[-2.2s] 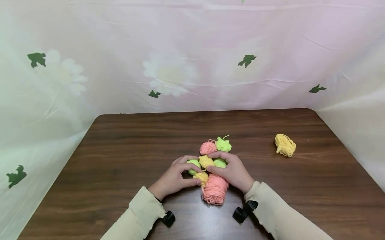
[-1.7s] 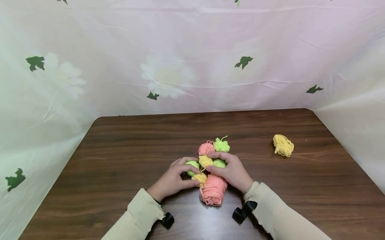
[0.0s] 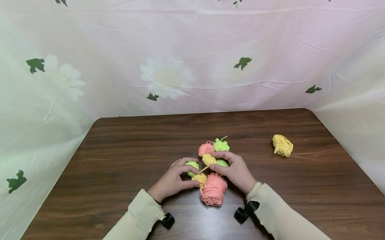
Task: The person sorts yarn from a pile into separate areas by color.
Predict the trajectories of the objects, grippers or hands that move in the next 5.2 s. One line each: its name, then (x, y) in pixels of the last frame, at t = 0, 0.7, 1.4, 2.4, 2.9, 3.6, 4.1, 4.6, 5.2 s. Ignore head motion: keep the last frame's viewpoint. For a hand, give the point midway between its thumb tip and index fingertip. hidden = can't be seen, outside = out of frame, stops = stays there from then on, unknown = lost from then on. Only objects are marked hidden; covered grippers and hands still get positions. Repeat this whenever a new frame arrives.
small yellow yarn ball with loose tail: (209, 160) (212, 158) (213, 157) (215, 157) (216, 157) (217, 156) stops
right hand: (213, 162) (216, 160) (218, 159) (220, 159) (220, 158) (222, 158) (225, 159) stops

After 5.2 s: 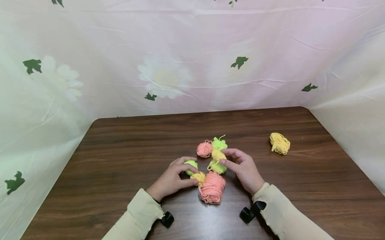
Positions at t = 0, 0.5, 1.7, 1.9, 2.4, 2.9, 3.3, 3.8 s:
small yellow yarn ball with loose tail: (218, 155) (221, 154) (228, 154) (229, 154) (231, 154) (233, 153) (234, 152) (237, 151)
right hand: (224, 158) (226, 156) (231, 154) (231, 154) (234, 154) (236, 153) (238, 152) (241, 151)

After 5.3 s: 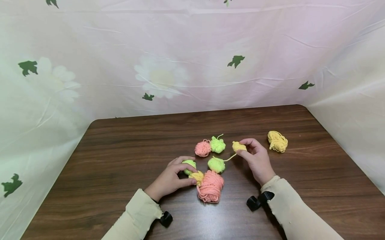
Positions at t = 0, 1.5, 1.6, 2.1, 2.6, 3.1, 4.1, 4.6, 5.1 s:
small yellow yarn ball with loose tail: (239, 147) (243, 145) (243, 145) (243, 146) (243, 146) (243, 146) (243, 146) (244, 146) (246, 145)
right hand: (242, 148) (246, 147) (246, 146) (246, 147) (247, 147) (247, 146) (246, 147) (247, 147) (250, 146)

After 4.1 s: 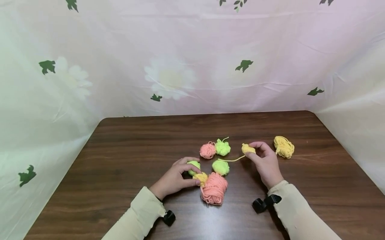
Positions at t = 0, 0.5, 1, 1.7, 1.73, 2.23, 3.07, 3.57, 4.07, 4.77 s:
small yellow yarn ball with loose tail: (248, 149) (248, 149) (251, 149) (254, 147) (254, 147) (255, 144) (265, 139) (267, 139) (270, 139) (275, 138)
right hand: (251, 150) (252, 150) (255, 149) (257, 148) (257, 148) (259, 146) (270, 141) (273, 140) (276, 140) (281, 140)

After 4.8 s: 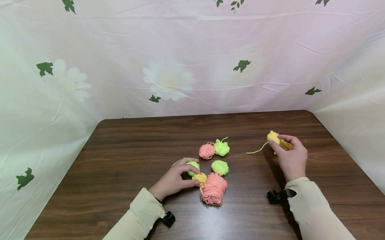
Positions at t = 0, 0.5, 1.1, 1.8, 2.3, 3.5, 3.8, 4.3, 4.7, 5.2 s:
small yellow yarn ball with loose tail: (273, 137) (276, 137) (281, 136) (285, 136) (287, 136) (292, 138) (294, 139) (296, 139) stops
right hand: (280, 139) (283, 138) (286, 138) (291, 137) (293, 137) (299, 139) (302, 139) (303, 140) (304, 140) (301, 142)

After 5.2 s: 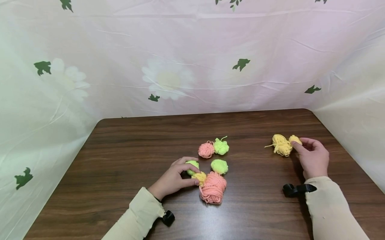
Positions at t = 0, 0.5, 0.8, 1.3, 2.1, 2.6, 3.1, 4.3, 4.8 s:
small yellow yarn ball: (200, 177) (200, 177) (200, 177) (200, 178) (200, 175) (201, 173) (204, 170) (227, 166) (235, 163)

